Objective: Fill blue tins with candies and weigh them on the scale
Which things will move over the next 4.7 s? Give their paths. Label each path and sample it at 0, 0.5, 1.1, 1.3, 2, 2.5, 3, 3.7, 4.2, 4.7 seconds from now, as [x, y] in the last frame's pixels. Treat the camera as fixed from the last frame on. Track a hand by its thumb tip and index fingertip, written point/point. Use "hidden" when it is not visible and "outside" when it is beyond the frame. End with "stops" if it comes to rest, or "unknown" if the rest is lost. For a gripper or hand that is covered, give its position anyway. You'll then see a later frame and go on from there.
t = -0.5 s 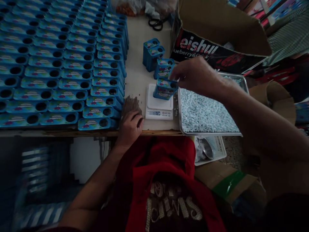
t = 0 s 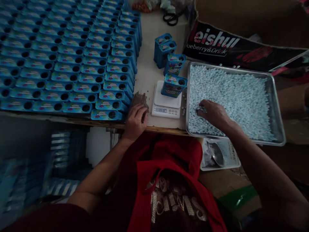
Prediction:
blue candy tin: [174, 86] [174, 86] [174, 86] [174, 86] [174, 86] [174, 86] [174, 86] [174, 86] [175, 85] outside
left hand: [145, 113]/[148, 109] [145, 113]/[147, 112] [144, 114]/[148, 112] [142, 113]/[147, 111] [144, 114]/[147, 113] [145, 114]/[148, 113] [144, 114]/[148, 113] [153, 91]/[148, 73] [172, 88]/[178, 78] outside
right hand: [199, 111]/[198, 107] [191, 89]/[193, 86] [198, 97]/[197, 93] [195, 108]/[193, 102] [186, 86]/[192, 82] [177, 87]/[176, 79] unknown

